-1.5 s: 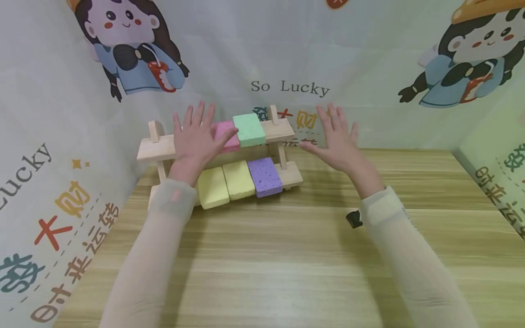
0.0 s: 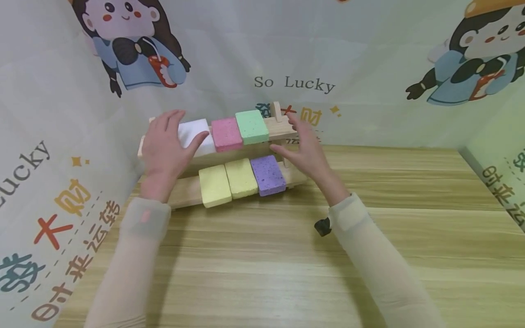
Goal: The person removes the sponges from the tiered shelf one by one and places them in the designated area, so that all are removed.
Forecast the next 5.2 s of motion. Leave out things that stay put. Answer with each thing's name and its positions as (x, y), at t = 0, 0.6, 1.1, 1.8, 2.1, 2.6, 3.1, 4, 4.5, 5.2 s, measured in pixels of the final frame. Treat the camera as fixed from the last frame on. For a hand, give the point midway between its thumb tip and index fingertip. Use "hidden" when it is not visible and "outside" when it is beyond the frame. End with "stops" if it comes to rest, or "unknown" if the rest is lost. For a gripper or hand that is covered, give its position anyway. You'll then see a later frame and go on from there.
green sponge: (252, 127) (252, 127) (252, 127) (252, 127) (252, 126) (254, 126) (256, 127) (265, 125) (272, 124) (284, 123)
left hand: (194, 125) (170, 130) (156, 140) (149, 148) stops
right hand: (271, 132) (262, 136) (260, 136) (257, 133) (258, 132) (263, 133) (266, 133) (274, 134) (280, 132) (291, 132)

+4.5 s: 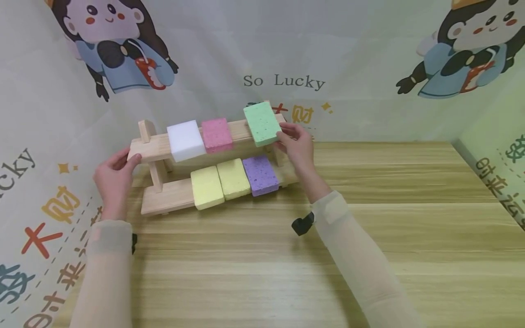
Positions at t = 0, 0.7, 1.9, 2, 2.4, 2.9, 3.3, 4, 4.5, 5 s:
green sponge: (262, 123) (274, 122) (300, 126) (302, 127) (311, 128) (318, 131) (321, 133) (326, 139) (328, 145) (328, 151)
right hand: (272, 131) (282, 131) (305, 136) (307, 136) (315, 137) (321, 140) (323, 142) (327, 148) (328, 153) (328, 158)

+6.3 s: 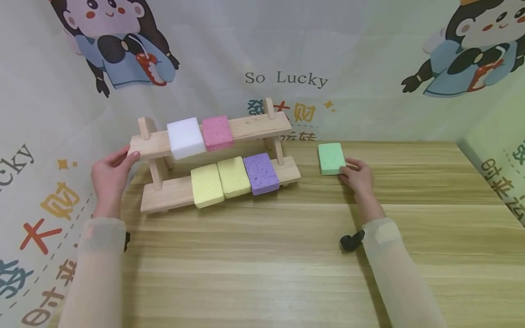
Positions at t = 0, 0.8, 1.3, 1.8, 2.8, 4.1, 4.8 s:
right hand: (331, 163) (335, 159) (334, 152) (327, 147) (295, 139) (249, 136) (231, 137)

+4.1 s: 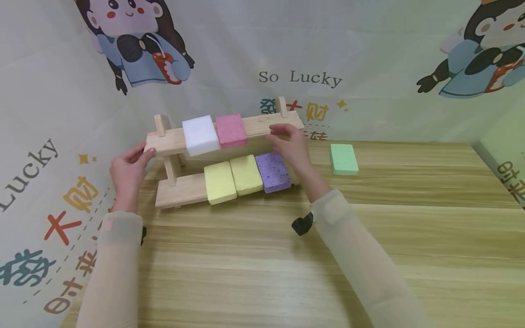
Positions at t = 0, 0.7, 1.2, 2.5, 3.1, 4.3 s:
pink sponge: (231, 130) (231, 130) (232, 130) (251, 125) (265, 121) (297, 117)
right hand: (262, 134) (244, 135) (239, 135) (258, 133) (272, 131) (301, 127)

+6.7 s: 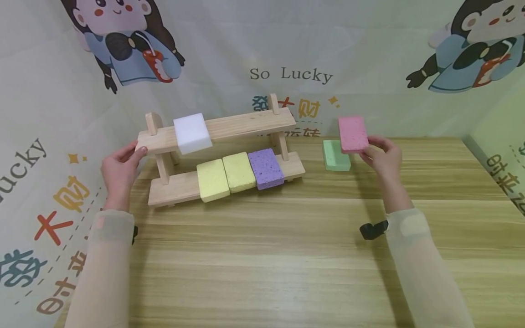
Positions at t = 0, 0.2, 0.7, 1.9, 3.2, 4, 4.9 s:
pink sponge: (353, 134) (357, 136) (366, 144) (367, 156) stops
right hand: (351, 144) (354, 146) (362, 153) (363, 162) (363, 166) (363, 165) (371, 157)

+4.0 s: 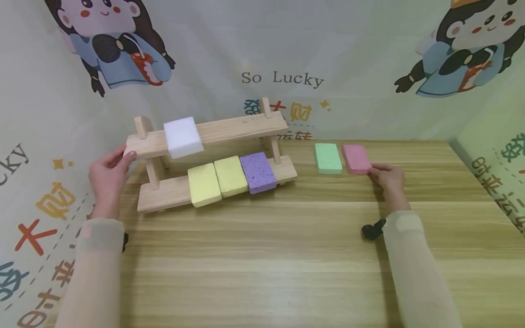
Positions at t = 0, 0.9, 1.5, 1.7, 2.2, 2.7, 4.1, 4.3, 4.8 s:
right hand: (354, 167) (361, 160) (357, 151) (351, 150) (332, 146) (312, 144) (239, 141) (229, 141) (207, 143)

